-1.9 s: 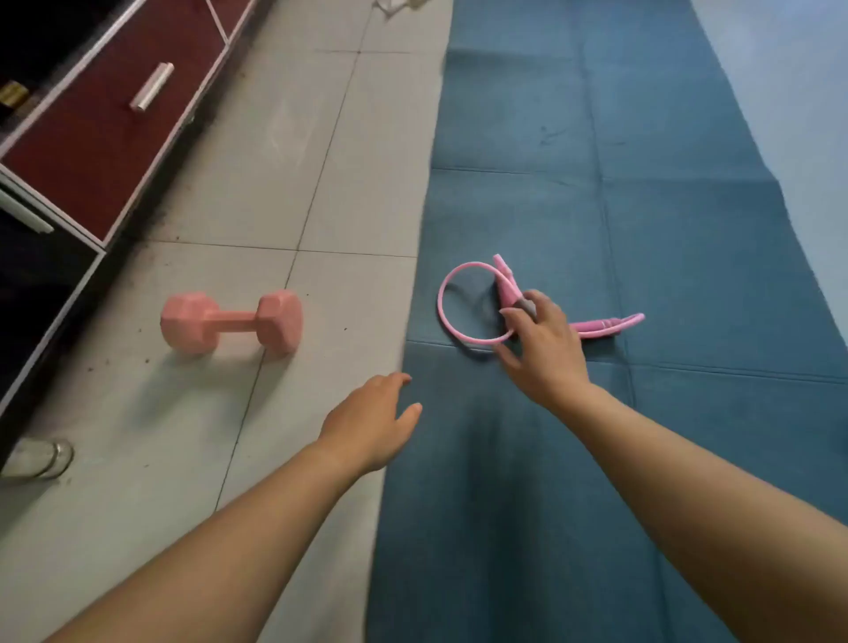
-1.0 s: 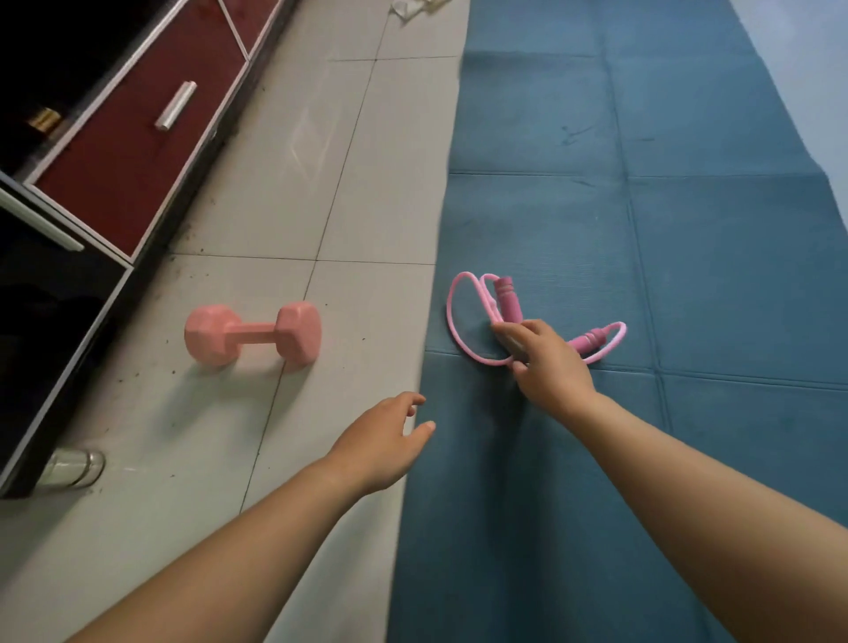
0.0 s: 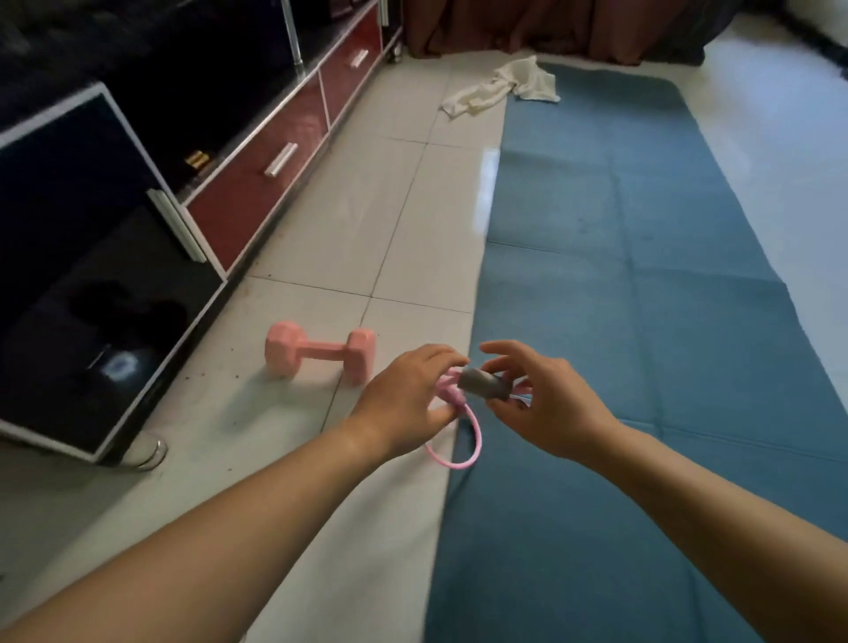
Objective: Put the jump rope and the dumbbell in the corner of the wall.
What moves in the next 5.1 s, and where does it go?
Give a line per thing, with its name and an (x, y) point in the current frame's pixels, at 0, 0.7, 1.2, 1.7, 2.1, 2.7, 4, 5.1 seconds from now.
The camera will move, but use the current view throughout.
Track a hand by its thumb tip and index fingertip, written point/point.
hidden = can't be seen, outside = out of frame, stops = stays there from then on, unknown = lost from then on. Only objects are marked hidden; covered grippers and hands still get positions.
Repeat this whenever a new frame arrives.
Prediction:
pink jump rope: (470, 395) (174, 525) (40, 620) outside outside outside stops
pink dumbbell: (321, 351) (321, 351) (321, 351) (321, 351) (321, 351) (321, 351) (316, 351) (347, 482)
left hand: (467, 402)/(469, 357) (146, 568)/(118, 555) outside outside outside outside (321, 518)/(309, 438) (283, 503)/(282, 444)
right hand: (489, 399)/(478, 350) (222, 531)/(213, 466) outside/(30, 569) outside outside outside (339, 377)/(337, 328) (389, 510)/(371, 456)

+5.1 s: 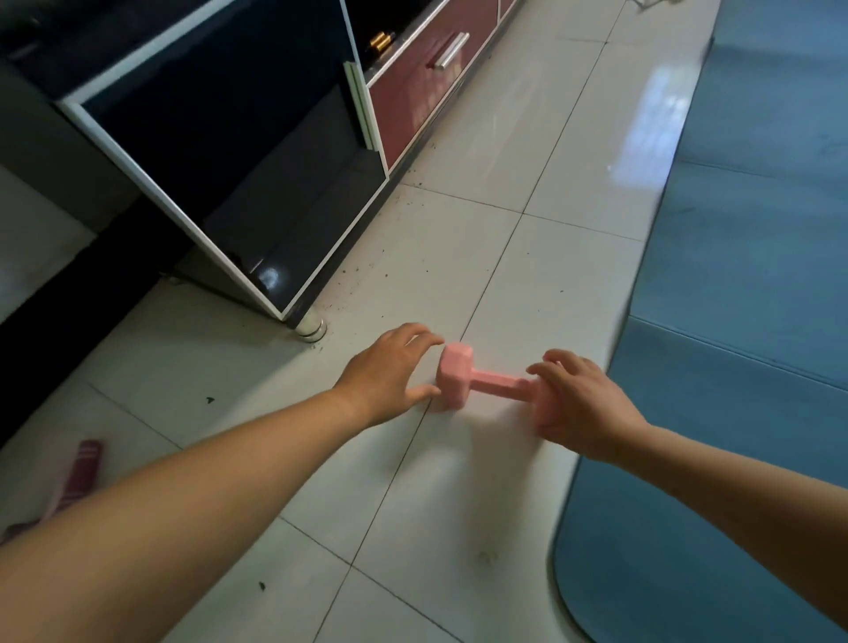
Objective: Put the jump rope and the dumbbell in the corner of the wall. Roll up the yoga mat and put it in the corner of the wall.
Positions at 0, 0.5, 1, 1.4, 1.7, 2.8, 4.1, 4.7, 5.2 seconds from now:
pink dumbbell: (498, 386) (509, 428) (377, 448) (163, 522) (86, 566) outside hidden hidden hidden
blue and green yoga mat: (742, 318) (742, 318) (742, 318) (742, 318) (742, 318) (742, 318) (742, 318) (742, 318) outside
left hand: (441, 387)/(443, 333) (466, 460)/(483, 390) (326, 492)/(347, 426) (108, 594)/(131, 522) (38, 637)/(60, 564) (74, 458)/(58, 439) (664, 425)/(650, 390) (657, 441)/(628, 386) (648, 437)/(618, 409)
right hand: (540, 422)/(526, 367) (560, 455)/(552, 403) (416, 494)/(395, 421) (188, 535)/(168, 483) (116, 567)/(100, 526) (150, 444)/(150, 394) (715, 416)/(732, 386) (810, 584)/(834, 533) (779, 545)/(798, 493)

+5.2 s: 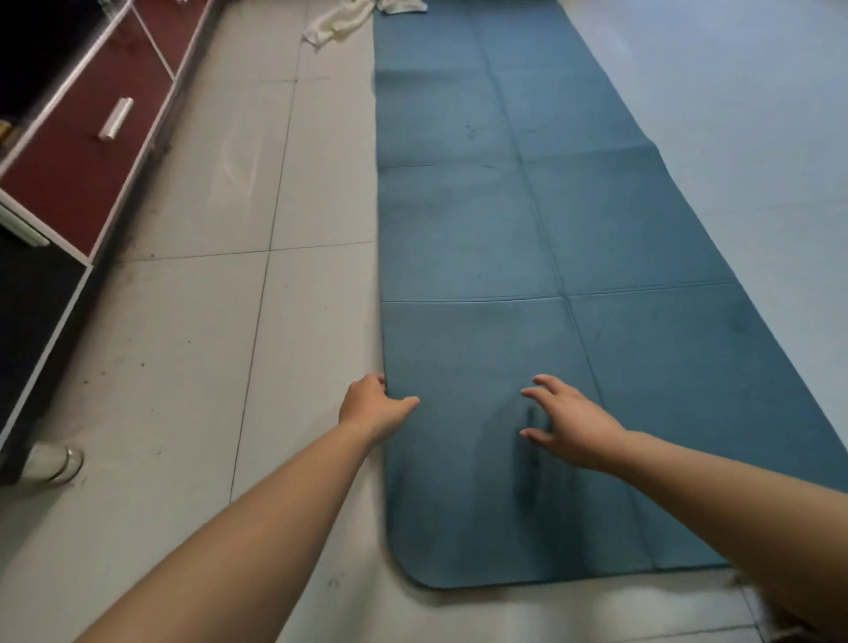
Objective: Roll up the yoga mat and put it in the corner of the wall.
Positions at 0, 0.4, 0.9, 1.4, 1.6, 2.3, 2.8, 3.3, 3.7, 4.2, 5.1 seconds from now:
blue and green yoga mat: (550, 252) (564, 251) (560, 248) (563, 258) (566, 253) (547, 195) (551, 175) (550, 182) (547, 198) (562, 230) (564, 249)
left hand: (416, 398)/(394, 387) (418, 412)/(404, 384) (442, 381)/(421, 341) (431, 488)/(451, 425) (464, 441)/(464, 410) (401, 271)/(400, 277) (460, 269)/(467, 251) (401, 264)/(404, 249) (422, 227)/(421, 201) (495, 340)/(482, 293) (511, 393)/(504, 332)
right hand: (517, 429)/(520, 385) (504, 402)/(511, 362) (511, 466)/(507, 407) (552, 414)/(555, 370) (551, 386)/(556, 342) (591, 321)/(604, 303) (605, 291)/(609, 266) (664, 237)/(676, 211) (591, 260)/(601, 226) (586, 320)/(558, 283) (593, 378)/(567, 311)

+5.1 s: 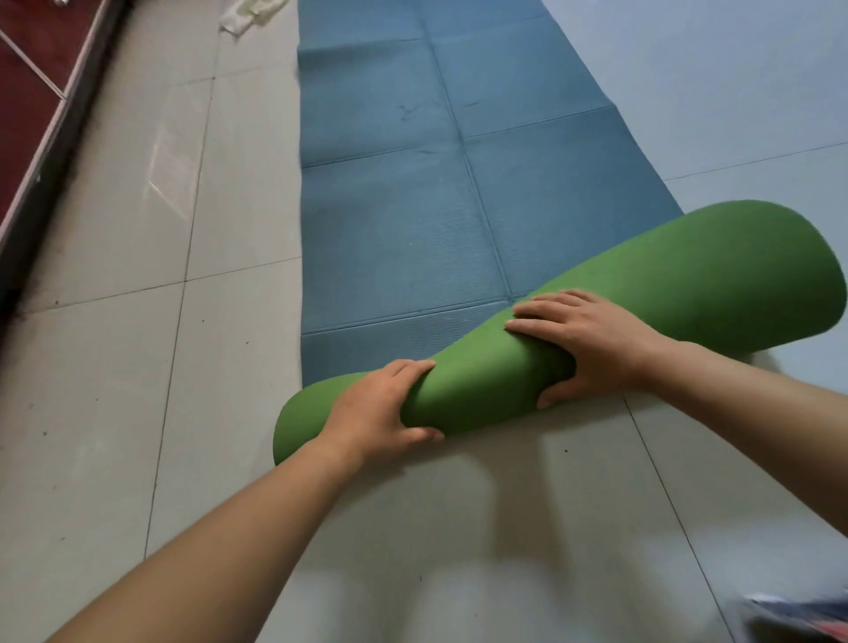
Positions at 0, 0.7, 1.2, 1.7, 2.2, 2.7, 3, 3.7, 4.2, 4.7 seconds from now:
blue and green yoga mat: (497, 252) (394, 247) (357, 201) (418, 210) (438, 185) (419, 151) (407, 145) (390, 136) (413, 98) (442, 93)
left hand: (445, 435)/(436, 359) (310, 433)/(319, 396) (319, 415)/(324, 384) (350, 366)/(346, 323) (346, 268)/(358, 257) (373, 240)/(381, 242) (366, 301)/(375, 233) (360, 241)/(364, 200) (365, 247)/(376, 167) (355, 176)/(388, 131)
right hand: (539, 410)/(508, 327) (451, 429)/(421, 397) (461, 400)/(440, 355) (458, 364)/(444, 322) (442, 262)/(435, 239) (449, 279)/(434, 224) (446, 242)/(452, 209) (442, 267)/(443, 184) (429, 187)/(436, 132) (432, 174)/(428, 121)

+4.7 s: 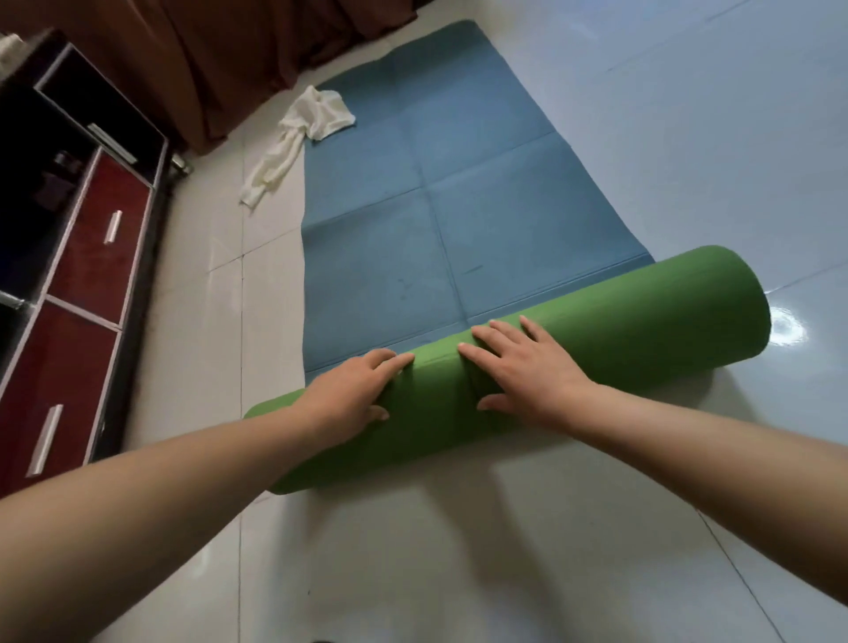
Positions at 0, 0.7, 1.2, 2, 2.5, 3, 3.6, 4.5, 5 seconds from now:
blue and green yoga mat: (464, 298) (403, 258) (415, 238) (435, 199) (395, 186) (393, 172) (428, 145) (386, 133) (379, 131)
left hand: (388, 410)/(413, 348) (401, 335)/(384, 304) (401, 330)/(386, 288) (412, 305)/(393, 245) (400, 246)/(399, 219) (382, 222)/(378, 209) (383, 237)/(374, 199) (383, 155)/(379, 160) (383, 151)/(374, 153)
right hand: (472, 398)/(455, 333) (445, 362)/(450, 299) (454, 311)/(445, 262) (452, 232)/(463, 220) (430, 270)/(419, 216) (417, 232)/(412, 190) (407, 204)/(401, 183) (408, 153)/(420, 128) (401, 160)/(402, 145)

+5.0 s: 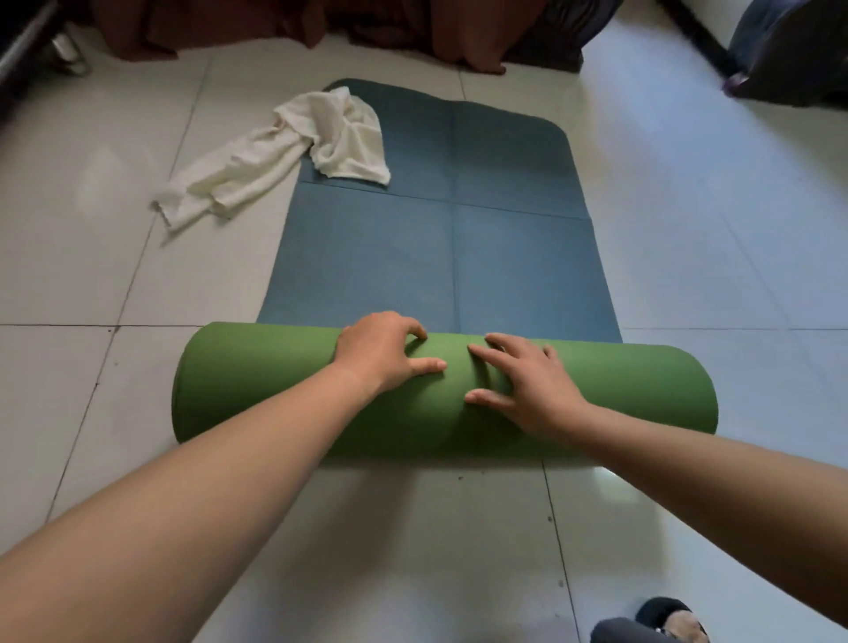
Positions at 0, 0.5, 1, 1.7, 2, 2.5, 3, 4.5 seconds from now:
blue and green yoga mat: (450, 312) (490, 286) (500, 263) (450, 226) (443, 217) (469, 191) (500, 178) (475, 151)
left hand: (448, 359)/(424, 329) (428, 363)/(404, 301) (422, 301)/(397, 276) (445, 243)/(430, 232) (438, 252)/(431, 221) (416, 218)/(405, 185) (435, 202)/(421, 169) (420, 127)/(405, 135)
right hand: (467, 389)/(471, 345) (453, 313)/(455, 294) (459, 331)/(464, 286) (484, 257)/(499, 232) (484, 251)/(499, 230) (453, 203)/(457, 194) (451, 170)/(461, 170) (448, 141)/(449, 142)

